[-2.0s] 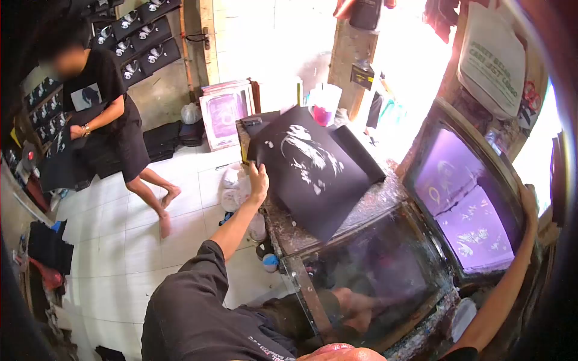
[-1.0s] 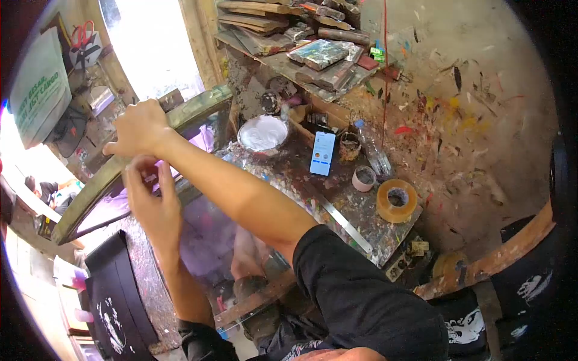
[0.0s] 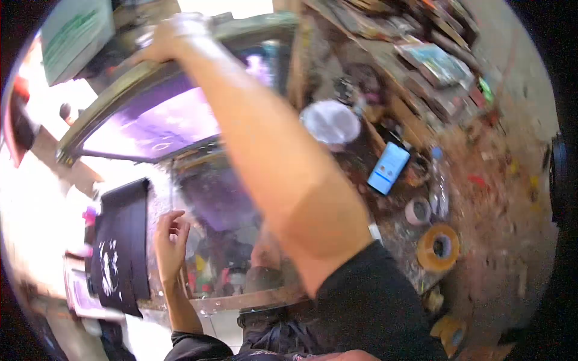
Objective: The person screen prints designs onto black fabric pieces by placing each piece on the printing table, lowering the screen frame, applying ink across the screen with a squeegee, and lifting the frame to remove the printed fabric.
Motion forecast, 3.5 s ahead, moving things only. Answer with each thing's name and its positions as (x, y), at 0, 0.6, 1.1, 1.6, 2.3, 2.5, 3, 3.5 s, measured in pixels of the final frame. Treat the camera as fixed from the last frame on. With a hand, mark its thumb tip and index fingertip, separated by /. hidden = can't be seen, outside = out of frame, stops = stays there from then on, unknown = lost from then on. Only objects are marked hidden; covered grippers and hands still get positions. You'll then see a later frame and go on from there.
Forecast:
wooden screen printing frame with purple mesh: (176, 104) (158, 113) (147, 130) (137, 128) (152, 135) (157, 128) (165, 114) (163, 115)
black fabric piece: (134, 226) (134, 226) (134, 226) (134, 226) (134, 226) (134, 226) (134, 226) (119, 241)
left hand: (186, 224)/(182, 215) (165, 280)/(161, 281) (165, 279)/(160, 279) (167, 276)/(161, 275) (206, 261)/(206, 243) (297, 199)/(293, 179) (159, 250)/(150, 242) (144, 242)/(138, 239)
right hand: (132, 73)/(163, 39) (93, 108)/(101, 83) (87, 116)/(98, 93) (99, 107)/(115, 82) (135, 85)/(164, 58) (150, 66)/(183, 42) (155, 44)/(193, 29) (151, 50)/(187, 30)

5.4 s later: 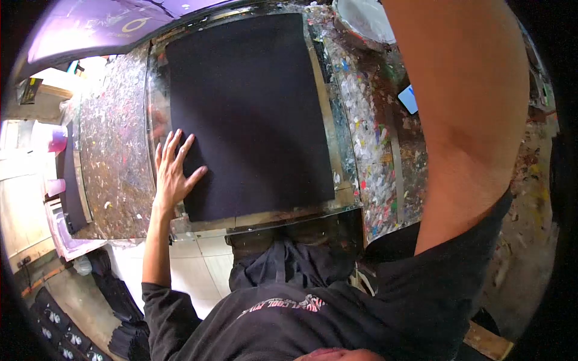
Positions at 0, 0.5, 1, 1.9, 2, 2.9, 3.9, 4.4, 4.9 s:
wooden screen printing frame with purple mesh: hidden hidden outside (187, 117) (197, 118) (205, 110) (205, 110) (168, 107) (151, 7)
wooden squeegee: hidden hidden hidden (245, 159) (256, 156) (231, 34) (252, 172) (209, 169) hidden
black fabric piece: hidden hidden (243, 106) hidden hidden hidden hidden (207, 234) (234, 113)

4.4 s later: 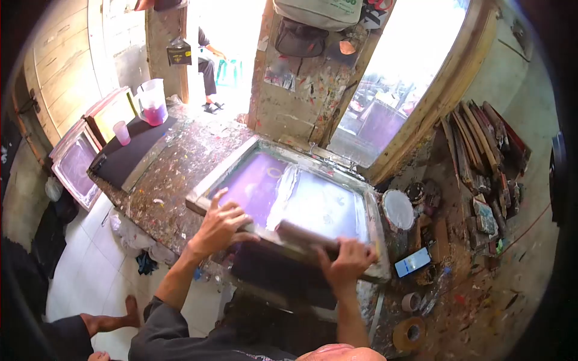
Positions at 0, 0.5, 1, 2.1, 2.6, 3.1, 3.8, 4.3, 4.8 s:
wooden screen printing frame with purple mesh: (291, 200) (319, 143) (331, 128) (329, 139) (328, 150) (329, 143) (296, 219) (287, 215) (283, 216)
wooden squeegee: (321, 242) (368, 117) (370, 92) (370, 104) (369, 129) (368, 115) (314, 249) (324, 201) (325, 175)
black fabric piece: (280, 275) (298, 230) (292, 225) (191, 187) (191, 187) hidden hidden hidden hidden
left hand: (257, 240)/(251, 221) (288, 174)/(288, 166) (275, 156)/(274, 147) (268, 278)/(270, 253) (299, 247)/(301, 225) (331, 198)/(328, 177) (265, 257)/(260, 257) (265, 259)/(260, 262) (262, 263)/(256, 268)
right hand: (314, 246)/(340, 242) (370, 120)/(394, 125) (378, 96)/(400, 101) (373, 105)/(390, 111) (366, 132)/(388, 136) (368, 119)/(390, 126) (308, 250)/(317, 244) (324, 204)/(327, 203) (321, 181)/(327, 177)

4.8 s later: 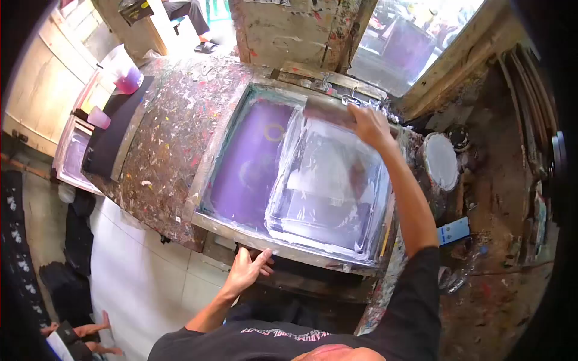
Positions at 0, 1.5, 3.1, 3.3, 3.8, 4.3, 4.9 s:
wooden screen printing frame with purple mesh: (294, 176) (308, 170) (376, 58) (370, 57) (303, 184) (304, 177) (312, 181)
wooden squeegee: (348, 117) (399, 179) hidden outside (340, 232) (357, 119) (326, 245)
left hand: (269, 249)/(263, 250) (279, 217)/(266, 194) (272, 257)/(274, 227) (271, 258)/(272, 227) (264, 250)/(258, 247) (263, 249)/(263, 250) (262, 248)/(261, 252)
right hand: (342, 126)/(351, 119) (379, 192)/(431, 180) outside outside/(458, 20) (328, 242)/(345, 227) (347, 124)/(357, 113) (326, 240)/(328, 237)

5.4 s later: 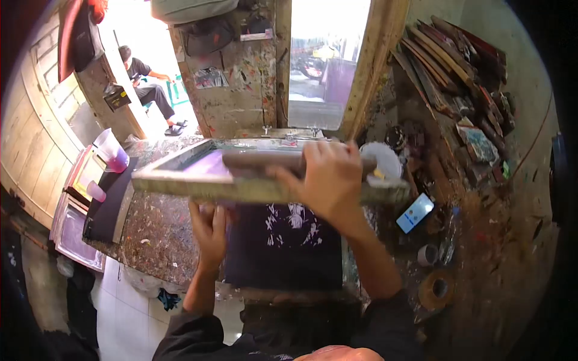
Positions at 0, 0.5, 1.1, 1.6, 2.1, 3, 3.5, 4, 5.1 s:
wooden screen printing frame with purple mesh: (266, 171) (256, 113) (259, 117) (265, 128) (274, 144) (262, 207) (265, 210) (248, 171) (255, 117)
wooden squeegee: (298, 164) (277, 62) (288, 53) hidden hidden (294, 157) (291, 246) (284, 158) (287, 56)
black fabric piece: (284, 239) (281, 218) (151, 216) (144, 214) (144, 214) (144, 214) (144, 214) hidden hidden
black fabric piece: hidden hidden (269, 224) (279, 223) (288, 222) (288, 222) (288, 222) (288, 222) (144, 209)
left hand: (223, 204)/(217, 196) (249, 157)/(246, 148) (127, 271)/(120, 270) unknown
right hand: (274, 175)/(310, 161) (275, 68)/(316, 69) (295, 53)/(322, 57) unknown

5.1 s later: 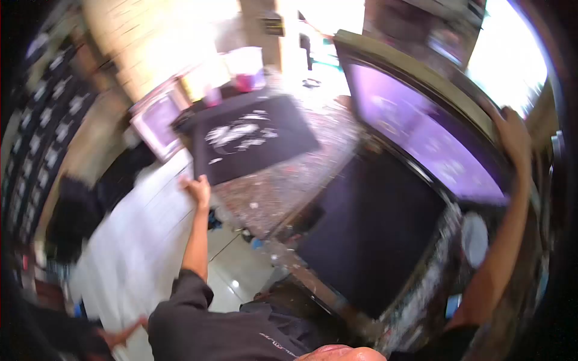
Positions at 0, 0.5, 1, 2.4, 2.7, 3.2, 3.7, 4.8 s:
wooden screen printing frame with purple mesh: (424, 131) hidden hidden (366, 212) (369, 214) (391, 208) (432, 127) (433, 140)
wooden squeegee: (479, 97) hidden hidden (421, 180) (390, 240) (405, 257) (478, 110) hidden
black fabric piece: (375, 230) hidden hidden hidden hidden hidden (377, 233) (241, 148)

